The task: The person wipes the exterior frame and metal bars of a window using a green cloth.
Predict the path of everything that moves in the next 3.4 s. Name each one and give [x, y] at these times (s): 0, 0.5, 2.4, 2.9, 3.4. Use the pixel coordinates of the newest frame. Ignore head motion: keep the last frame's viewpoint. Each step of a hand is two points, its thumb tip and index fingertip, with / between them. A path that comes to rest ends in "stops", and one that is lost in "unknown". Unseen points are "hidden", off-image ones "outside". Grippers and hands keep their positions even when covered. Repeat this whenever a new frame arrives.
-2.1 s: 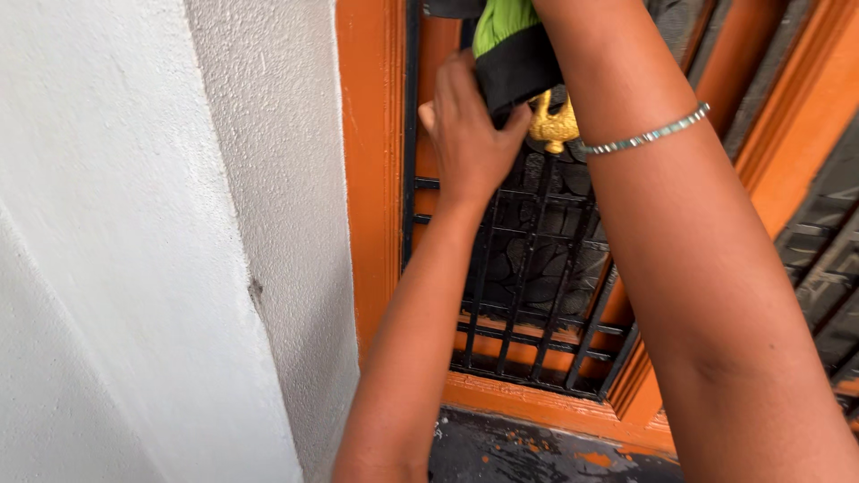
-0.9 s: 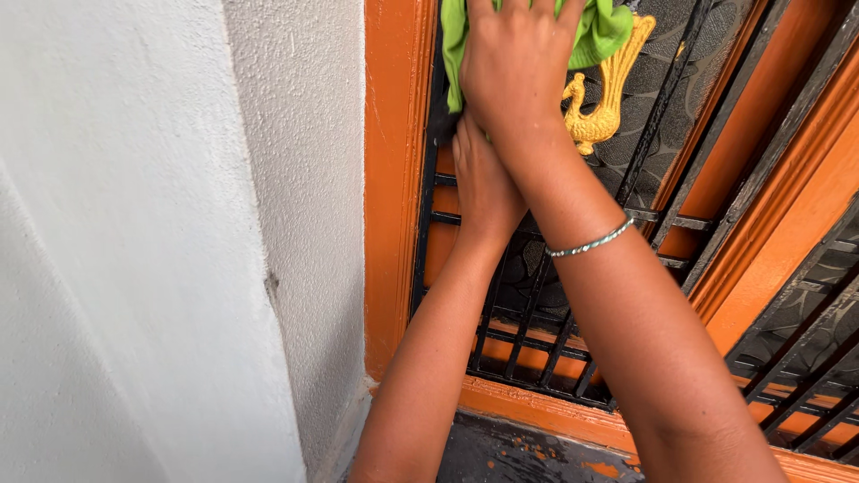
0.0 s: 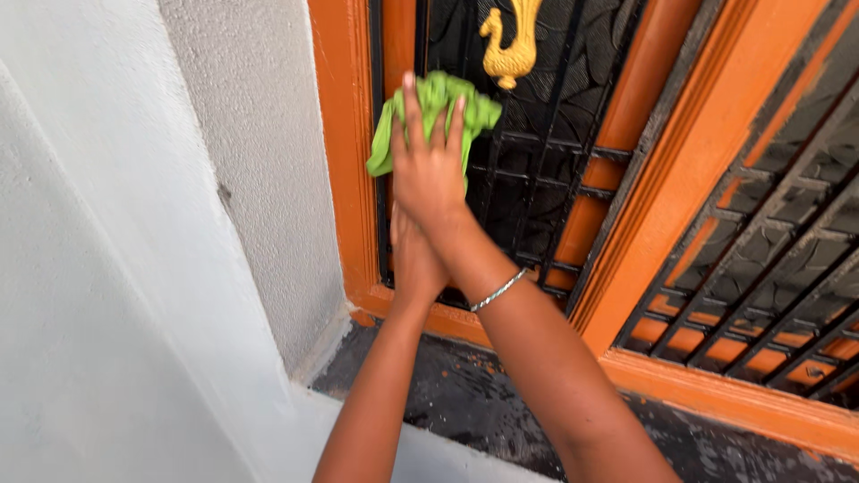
green cloth with black trim: [435, 114] [439, 262] hidden hidden hidden
left hand: [459, 226]/[431, 183] [423, 332]/[407, 306] [431, 123]/[411, 83] [436, 147]/[398, 114] [355, 190]/[312, 138]
right hand: [407, 148]/[403, 117] [434, 286]/[424, 267] unknown

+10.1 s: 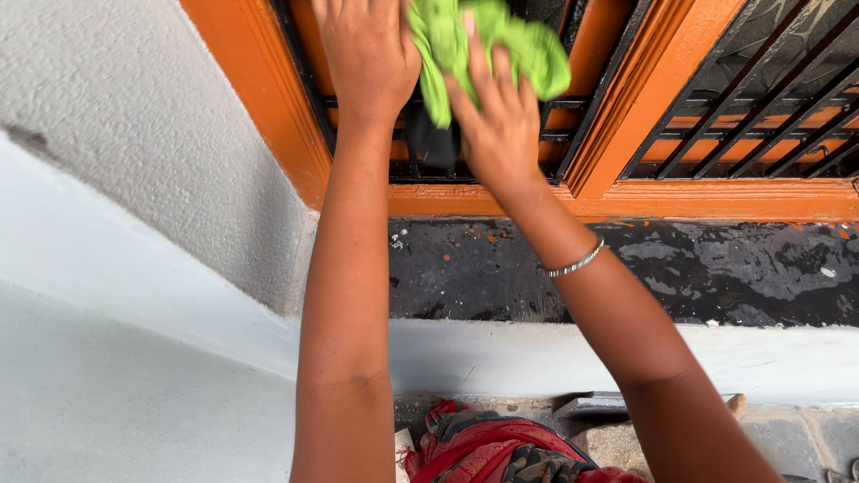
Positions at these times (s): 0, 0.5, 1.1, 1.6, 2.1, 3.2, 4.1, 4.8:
green cloth with black trim: [476, 51] [462, 171] [540, 8] [512, 9] [491, 137] [512, 184] [466, 99] [410, 169]
right hand: [468, 100]/[446, 67] [481, 188]/[463, 174] [469, 21]/outside [482, 37]/[473, 21] [500, 148]/[482, 123] [525, 196]/[507, 175] [474, 115]/[473, 95] [437, 180]/[445, 162]

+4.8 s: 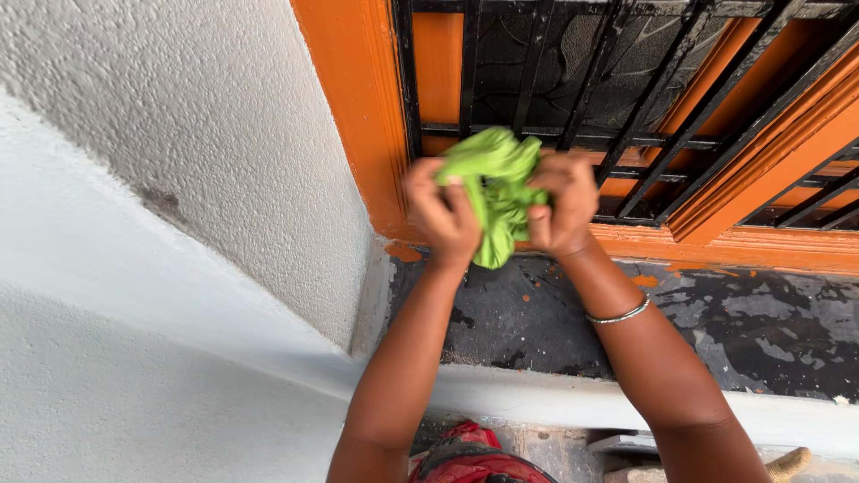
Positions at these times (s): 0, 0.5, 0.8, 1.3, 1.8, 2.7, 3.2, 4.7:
green cloth with black trim: [494, 188] [465, 122] [482, 102] [495, 135] [485, 153] [495, 126] [432, 225] [443, 172]
left hand: [451, 178]/[436, 162] [467, 129]/[420, 112] [488, 94]/[472, 60] [488, 116]/[489, 83] [481, 153]/[485, 124] [487, 113]/[497, 71] [385, 214]/[369, 228] [423, 18]/outside
right hand: [528, 203]/[533, 182] [492, 211]/[499, 178] [496, 199]/[500, 171] [504, 197]/[510, 191] [498, 214]/[507, 212] [491, 231]/[486, 218] [472, 252]/[462, 248] [477, 247]/[464, 242]

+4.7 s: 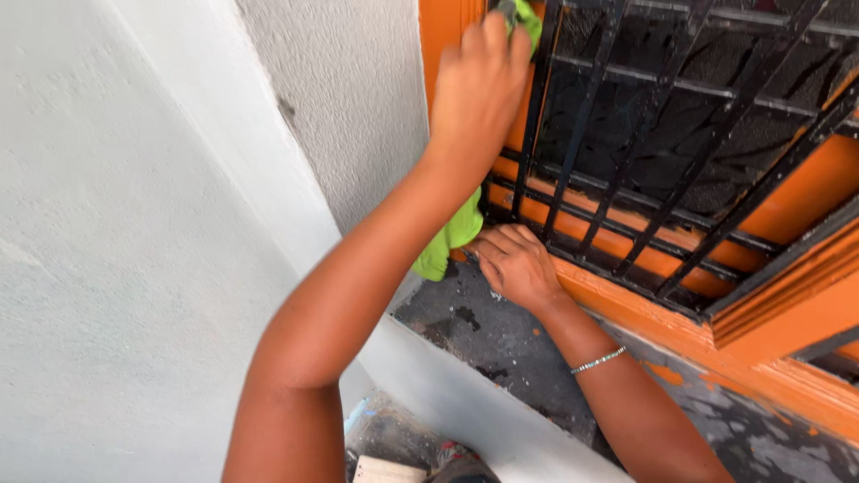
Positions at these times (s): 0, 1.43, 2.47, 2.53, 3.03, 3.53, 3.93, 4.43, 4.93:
green cloth with black trim: [472, 174] [448, 162] [465, 201] [472, 213] [494, 195] [508, 185] [521, 193] [486, 197] [489, 93]
left hand: [502, 62]/[506, 33] [470, 138]/[438, 106] [515, 35]/[503, 19] [514, 29]/[507, 26] [519, 74]/[513, 36] [578, 92]/[560, 16] [547, 143]/[546, 102] [501, 233]/[486, 200] [472, 134]/[482, 86]
right hand: [480, 252]/[471, 243] [483, 242]/[478, 234] [486, 253]/[482, 236] [483, 259]/[482, 232] [488, 254]/[487, 231] [493, 248]/[492, 233] [494, 249]/[493, 229] [501, 239]/[497, 218] [484, 240]/[481, 236]

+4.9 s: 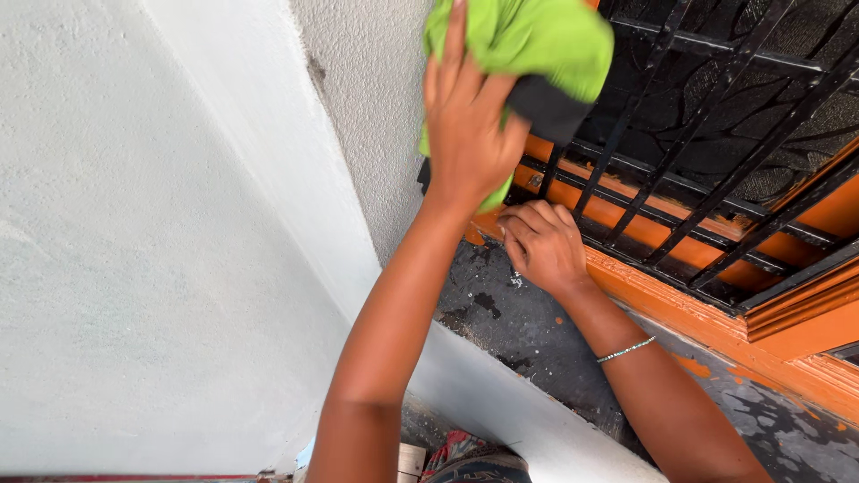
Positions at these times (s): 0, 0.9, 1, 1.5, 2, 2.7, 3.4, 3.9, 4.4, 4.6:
green cloth with black trim: [523, 67] [486, 185] [480, 199] [473, 182] [461, 215] [481, 249] [591, 283] [520, 277] [466, 235] [498, 258]
left hand: [502, 113]/[517, 59] [483, 211]/[487, 204] [477, 216]/[480, 215] [482, 215]/[475, 186] [461, 227]/[457, 223] [526, 267]/[522, 262] [511, 285]/[532, 266] [456, 272]/[451, 264] [472, 264]/[437, 243] [475, 265]/[469, 257]
right hand: [506, 228]/[502, 223] [482, 254]/[502, 252] [480, 256]/[504, 253] [481, 242]/[494, 241] [477, 234]/[489, 239] [594, 361]/[593, 335] [600, 314]/[577, 277] [501, 304]/[485, 275] [448, 267]/[442, 252] [488, 278]/[489, 273]

